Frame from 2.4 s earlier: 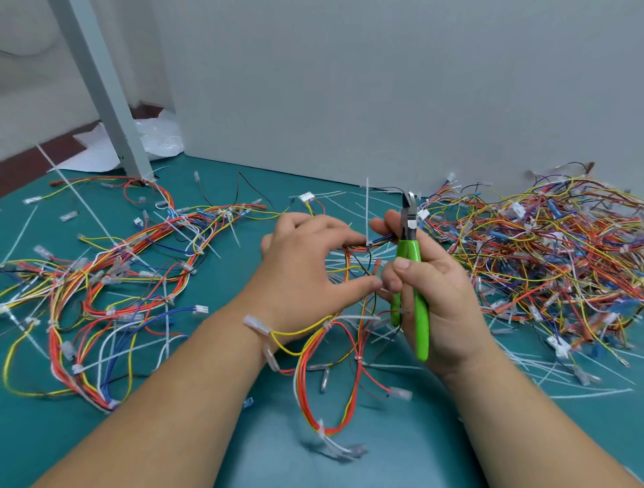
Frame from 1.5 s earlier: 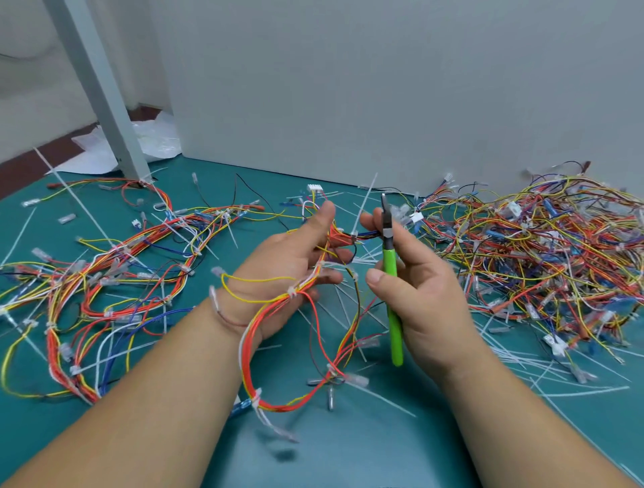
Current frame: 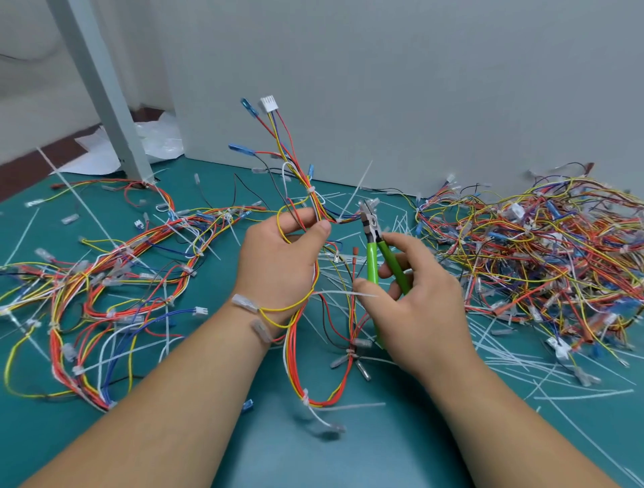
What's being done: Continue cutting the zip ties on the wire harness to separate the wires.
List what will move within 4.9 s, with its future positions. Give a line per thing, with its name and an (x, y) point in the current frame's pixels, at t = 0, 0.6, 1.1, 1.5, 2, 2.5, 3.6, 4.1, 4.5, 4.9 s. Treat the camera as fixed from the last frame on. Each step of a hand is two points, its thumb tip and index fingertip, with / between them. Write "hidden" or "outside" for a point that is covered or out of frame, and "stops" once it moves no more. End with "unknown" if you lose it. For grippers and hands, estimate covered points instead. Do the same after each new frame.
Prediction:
green-handled wire cutters: (382, 262) (370, 266) (371, 264) (368, 266) (367, 261) (367, 260) (392, 253) (396, 252) (415, 243) (412, 246)
multicolored wire harness: (314, 264) (314, 263) (312, 262) (314, 264) (312, 265) (311, 265) (317, 269) (332, 273) (348, 263) (339, 258)
left hand: (323, 220)/(324, 216) (323, 224)/(328, 216) (318, 223)/(325, 218) (323, 224)/(332, 217) (321, 222)/(329, 218) (320, 220)/(329, 218) (327, 219)/(337, 227) (350, 224)/(357, 239) (360, 252)/(371, 259) (346, 242)/(350, 243)
right hand: (359, 283)/(373, 240) (351, 294)/(361, 240) (355, 294)/(367, 238) (349, 297)/(361, 237) (356, 290)/(363, 233) (358, 287)/(364, 231) (384, 271)/(356, 241) (396, 266)/(364, 229) (406, 252)/(393, 214) (405, 251)/(402, 210)

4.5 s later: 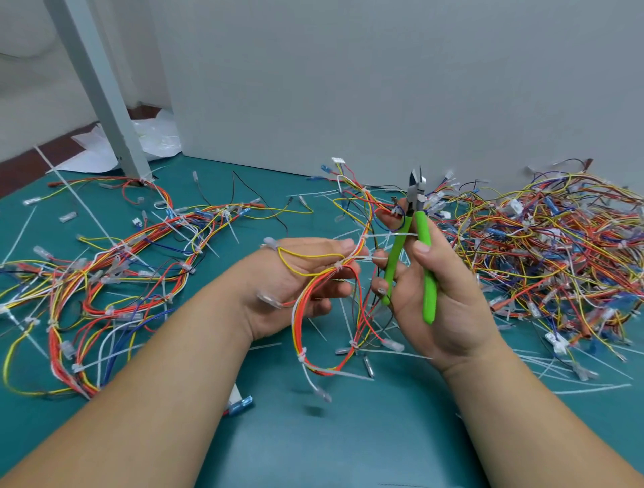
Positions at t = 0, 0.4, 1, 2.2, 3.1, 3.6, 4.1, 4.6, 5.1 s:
green-handled wire cutters: (414, 239) (411, 242) (374, 270) (365, 265) (367, 262) (368, 259) (390, 257) (375, 270) (381, 264)
multicolored wire harness: (347, 260) (338, 254) (323, 238) (328, 238) (336, 233) (339, 234) (333, 233) (337, 237) (345, 233)
left hand: (358, 248)/(369, 255) (345, 238)/(349, 239) (326, 220)/(335, 218) (332, 222)/(341, 210) (338, 227)/(350, 209) (341, 229)/(347, 212) (333, 223)/(339, 214) (339, 221)/(348, 213) (340, 225)/(361, 224)
right hand: (405, 249)/(392, 211) (404, 247)/(401, 207) (365, 279)/(354, 235) (347, 291)/(354, 229) (349, 283)/(358, 224) (349, 279)/(358, 221) (373, 258)/(378, 229) (364, 284)/(336, 244) (375, 271)/(341, 235)

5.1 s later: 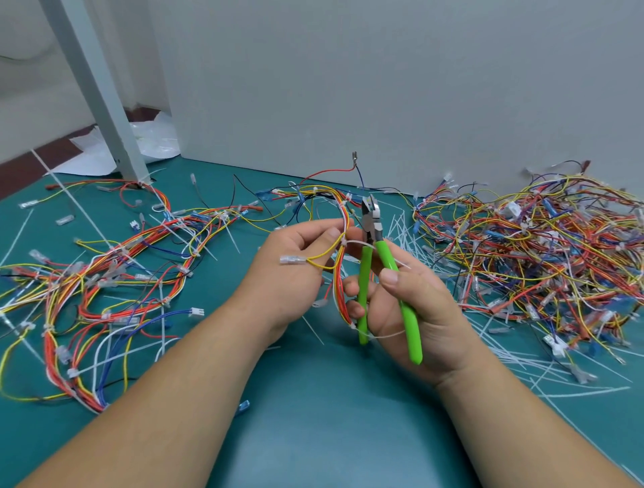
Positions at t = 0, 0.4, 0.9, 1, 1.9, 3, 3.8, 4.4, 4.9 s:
green-handled wire cutters: (379, 268) (399, 259) (387, 268) (387, 268) (390, 262) (368, 255) (373, 253) (375, 254) (377, 255)
multicolored wire harness: (343, 236) (366, 224) (349, 227) (349, 227) (330, 209) (338, 213) (341, 215) stops
left hand: (338, 228)/(359, 227) (342, 236)/(364, 230) (338, 236)/(346, 233) (337, 238)/(345, 237) (306, 215)/(327, 220) (330, 228)/(346, 217) (333, 233)/(343, 224) (337, 235)/(347, 224) (337, 229)/(343, 221)
right hand: (373, 275)/(339, 238) (388, 263)/(363, 224) (375, 276)/(350, 230) (375, 277)/(350, 231) (376, 282)/(366, 210) (342, 285)/(371, 222) (358, 274)/(375, 219) stops

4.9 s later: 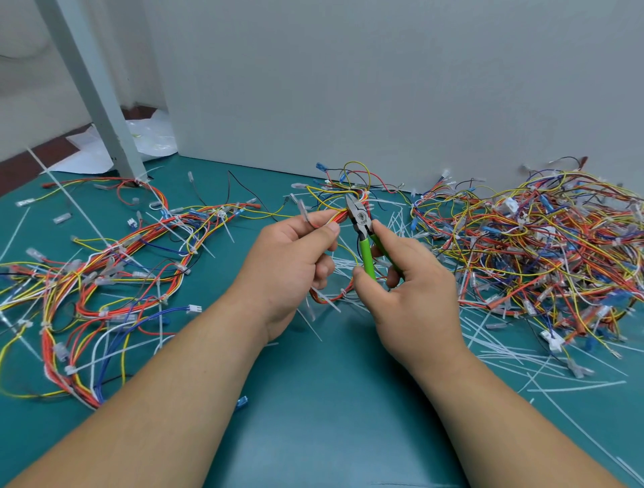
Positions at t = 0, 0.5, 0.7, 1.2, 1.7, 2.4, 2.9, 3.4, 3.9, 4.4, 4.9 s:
green-handled wire cutters: (374, 252) (377, 251) (379, 253) (352, 296) (394, 265) (433, 246) (387, 260) (378, 258) (380, 254) stops
multicolored wire harness: (340, 215) (341, 214) (341, 214) (323, 207) (343, 212) (368, 229) (337, 215) (341, 212) (345, 215) stops
left hand: (334, 226)/(340, 217) (333, 223)/(340, 218) (331, 224)/(340, 219) (315, 214)/(321, 218) (341, 224)/(372, 236) (358, 261)/(369, 264) (336, 220)/(342, 226) (337, 226)/(343, 230) (337, 226)/(344, 233) (339, 226)/(344, 235) (339, 230)/(347, 238)
right hand: (358, 269)/(372, 219) (359, 265)/(368, 219) (360, 266)/(366, 224) (330, 324)/(332, 227) (373, 281)/(351, 230) (428, 249)/(390, 210) (355, 274)/(375, 233) (353, 274)/(376, 218) (354, 266)/(374, 221) (360, 262)/(368, 232) (362, 261)/(364, 246)

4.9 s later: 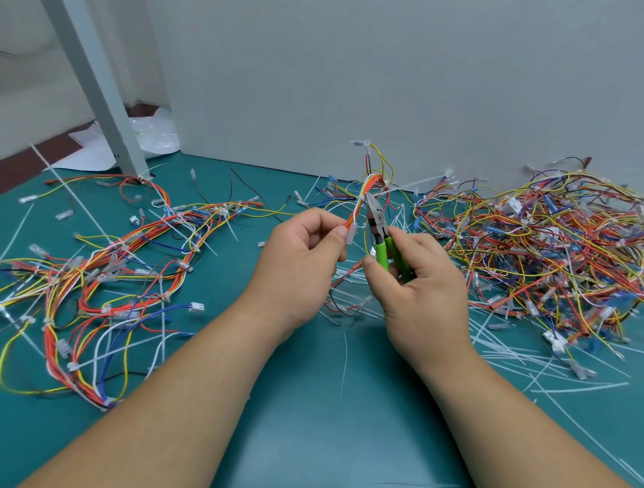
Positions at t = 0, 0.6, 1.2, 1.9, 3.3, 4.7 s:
green-handled wire cutters: (386, 252) (390, 251) (395, 249) (393, 250) (430, 254) (374, 263)
multicolored wire harness: (352, 215) (353, 214) (365, 221) (361, 222) (375, 221) (308, 190)
left hand: (342, 229)/(350, 236) (341, 225)/(354, 229) (348, 232)/(363, 235) (347, 231)/(364, 233) (361, 243)/(366, 253) (309, 196)/(332, 199)
right hand: (365, 260)/(367, 245) (366, 258)/(379, 232) (368, 256)/(380, 230) (370, 255)/(373, 240) (430, 244)/(387, 210) (358, 272)/(375, 218)

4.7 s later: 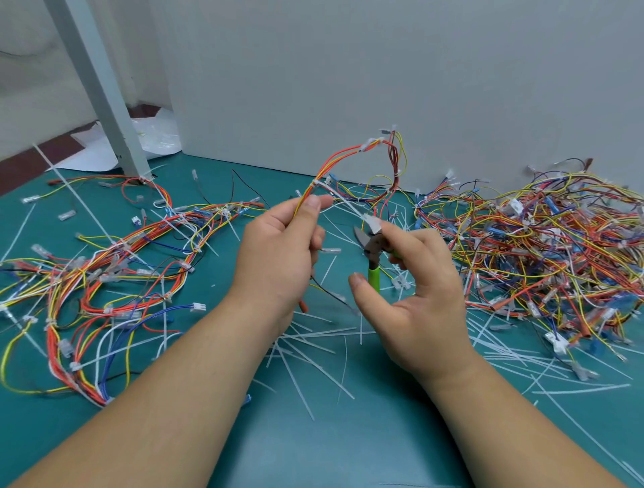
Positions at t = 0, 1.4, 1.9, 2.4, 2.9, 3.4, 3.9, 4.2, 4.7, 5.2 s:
green-handled wire cutters: (375, 264) (383, 252) stops
multicolored wire harness: (310, 191) (355, 214) (355, 216) (353, 214) stops
left hand: (311, 197)/(334, 200) (357, 223)/(375, 230) (360, 224)/(380, 233) (353, 223)/(369, 239) (352, 223)/(369, 236) (348, 215)/(370, 225) (352, 220)/(372, 228) (350, 221)/(371, 229) (350, 223)/(370, 234) (349, 225)/(365, 239)
right hand: (359, 272)/(376, 219) (369, 260)/(380, 225) (375, 258)/(384, 224) (373, 256)/(378, 222) (367, 258)/(372, 223) (367, 260)/(377, 225) (370, 260)/(378, 224) stops

